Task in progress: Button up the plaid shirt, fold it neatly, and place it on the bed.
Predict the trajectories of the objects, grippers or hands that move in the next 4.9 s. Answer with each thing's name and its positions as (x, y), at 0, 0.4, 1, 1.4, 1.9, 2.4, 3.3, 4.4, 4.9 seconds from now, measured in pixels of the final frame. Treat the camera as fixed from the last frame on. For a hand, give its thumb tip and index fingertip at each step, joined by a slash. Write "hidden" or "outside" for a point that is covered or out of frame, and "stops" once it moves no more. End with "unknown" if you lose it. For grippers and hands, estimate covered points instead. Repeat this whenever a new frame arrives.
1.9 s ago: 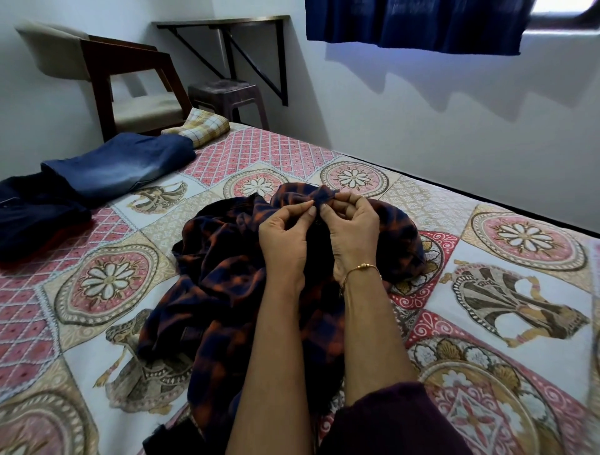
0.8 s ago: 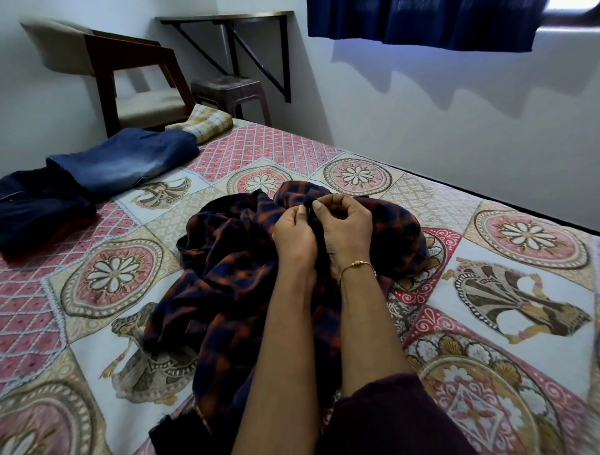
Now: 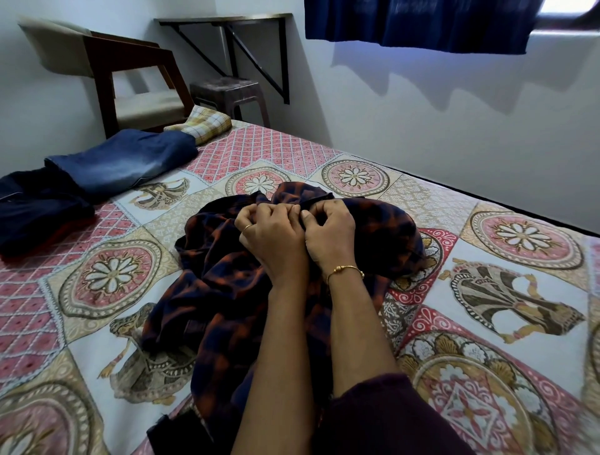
navy and orange plaid shirt: (317, 286) (312, 280) (315, 272) (311, 275) (317, 268) (315, 277) (303, 278) (312, 284) (318, 279)
left hand: (289, 203)/(285, 211) (293, 204)/(310, 207) (275, 210)/(271, 199) (280, 196)/(280, 205) (273, 203)/(288, 193) (315, 214)/(311, 200) (301, 218)/(304, 219) (307, 218)/(310, 214) (289, 209)/(298, 196)
right hand: (304, 209)/(306, 213) (303, 207)/(303, 212) (332, 183)/(330, 188) (322, 221)/(321, 211) (337, 186)/(331, 178) (319, 208)/(347, 184) (304, 221)/(333, 187) (315, 208)/(324, 205) (330, 186)/(355, 164)

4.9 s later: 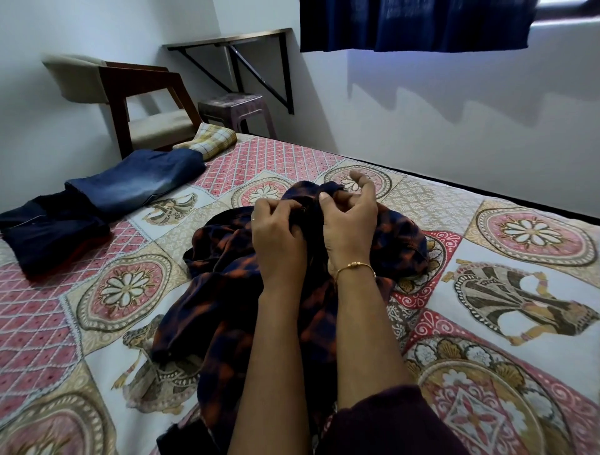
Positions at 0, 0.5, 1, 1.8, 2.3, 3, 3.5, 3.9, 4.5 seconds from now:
navy and orange plaid shirt: (317, 286) (313, 285) (315, 286) (314, 288) (310, 285) (306, 281) (307, 284) (300, 287) (301, 283)
left hand: (286, 218)/(294, 206) (291, 205)/(289, 196) (292, 211)/(291, 207) (294, 206)/(295, 206) (297, 212)/(301, 209) (284, 211)/(293, 214) (281, 243)/(279, 234) (273, 221)/(279, 209) (291, 225)/(260, 194)
right hand: (323, 195)/(347, 172) (302, 206)/(330, 176) (303, 211)/(337, 180) (309, 207)/(320, 192) (301, 211)/(318, 197) (314, 206)/(326, 198) (317, 205)/(324, 201) (284, 226)/(290, 245) (314, 200)/(311, 227)

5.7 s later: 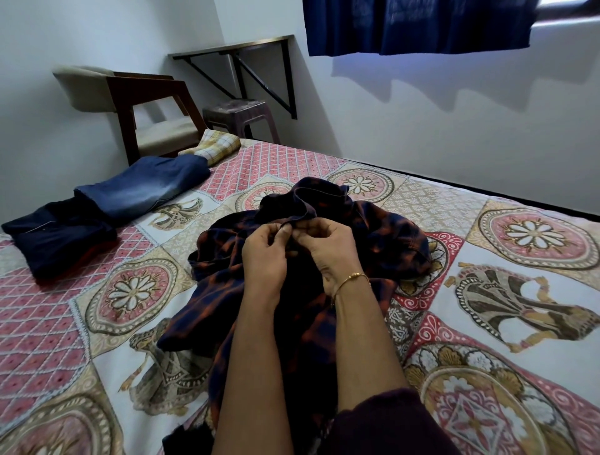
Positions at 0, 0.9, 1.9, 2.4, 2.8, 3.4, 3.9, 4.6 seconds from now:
navy and orange plaid shirt: (304, 286) (311, 301) (306, 293) (309, 297) (303, 293) (285, 280) (165, 270) (221, 261)
left hand: (286, 225)/(294, 230) (307, 237)/(305, 243) (293, 241)/(294, 237) (282, 237)/(288, 237) (278, 231)/(267, 234) (263, 206)/(277, 199) (154, 155)/(141, 136) (211, 273)/(210, 275)
right hand: (289, 234)/(290, 228) (304, 221)/(305, 230) (304, 238)/(307, 231) (292, 221)/(292, 235) (317, 213)/(320, 223) (300, 192)/(291, 200) (199, 182)/(184, 162) (220, 237)/(223, 189)

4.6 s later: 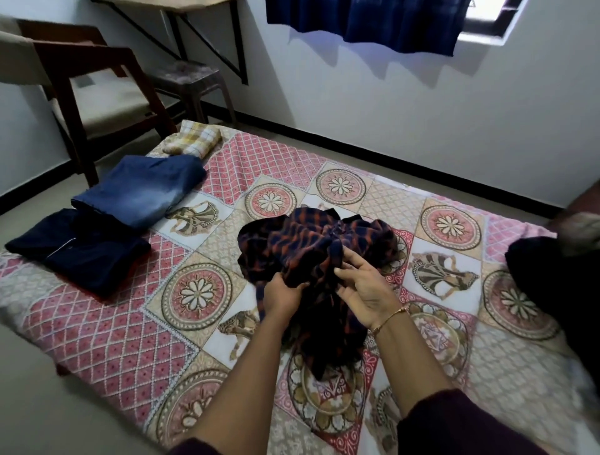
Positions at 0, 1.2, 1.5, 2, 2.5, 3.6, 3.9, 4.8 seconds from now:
navy and orange plaid shirt: (317, 277) (282, 225) (256, 209) (264, 227) (278, 229) (270, 242) (263, 244) (277, 228)
left hand: (299, 280)/(289, 279) (299, 82)/(299, 85) (287, 55)/(291, 47) (294, 48)/(297, 44) (308, 62)/(308, 64) (276, 96)/(286, 103) (263, 105)/(279, 120) (261, 133)/(274, 133)
right hand: (333, 271)/(330, 245) (319, 105)/(319, 82) (299, 74)/(310, 53) (304, 47)/(317, 13) (310, 69)/(324, 36) (282, 114)/(291, 90) (269, 112)/(286, 95) (324, 74)/(336, 58)

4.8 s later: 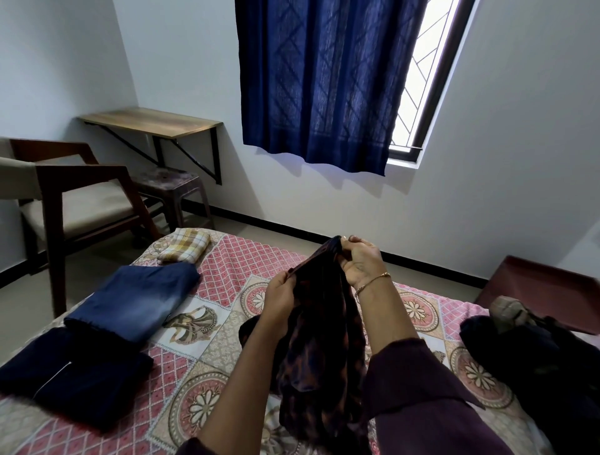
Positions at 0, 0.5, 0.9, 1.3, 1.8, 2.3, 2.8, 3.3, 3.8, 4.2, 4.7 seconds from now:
navy and orange plaid shirt: (319, 347) (312, 350) (305, 363) (306, 355) (301, 364) (301, 362) (300, 363) (304, 357) (297, 376) (296, 390) (302, 385)
left hand: (298, 276)/(307, 276) (283, 246)/(301, 250) (296, 263)/(297, 254) (305, 258)/(301, 255) (297, 262)/(296, 265) (292, 262)/(293, 261) (286, 259)/(286, 264) (288, 256)/(286, 264) (268, 303)/(269, 304) (270, 352)/(265, 328) (279, 358)/(272, 358)
right hand: (338, 241)/(350, 239) (306, 244)/(308, 259) (298, 262)/(302, 265) (308, 255)/(306, 262) (304, 269)/(299, 263) (301, 266)/(306, 259) (294, 260)/(292, 253) (308, 261)/(306, 252) (318, 292)/(321, 290) (327, 332)/(330, 325) (337, 330)/(335, 318)

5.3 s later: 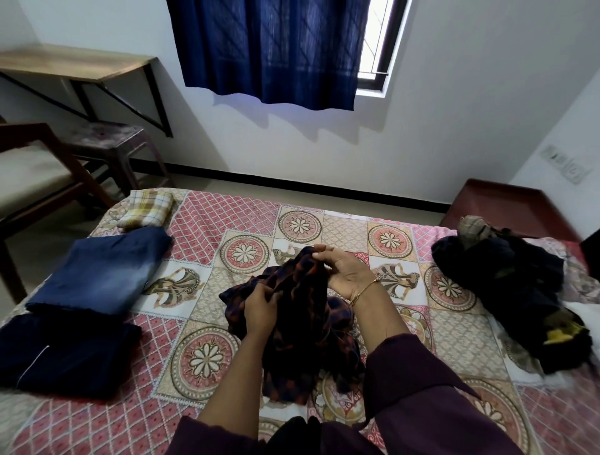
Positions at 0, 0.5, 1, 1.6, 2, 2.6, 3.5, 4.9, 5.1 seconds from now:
left hand: (278, 294)/(271, 299) (261, 252)/(262, 250) (285, 232)/(281, 223) (286, 227)/(282, 224) (284, 224)/(281, 226) (287, 236)/(293, 233) (272, 244)/(285, 245) (270, 244)/(272, 244) (266, 234)/(265, 237)
right hand: (313, 258)/(314, 248) (299, 250)/(298, 232) (291, 228)/(296, 211) (290, 227)/(302, 210) (294, 228)/(304, 207) (292, 237)/(301, 229) (282, 239)/(289, 230) (311, 220)/(305, 222) (316, 216)/(307, 226)

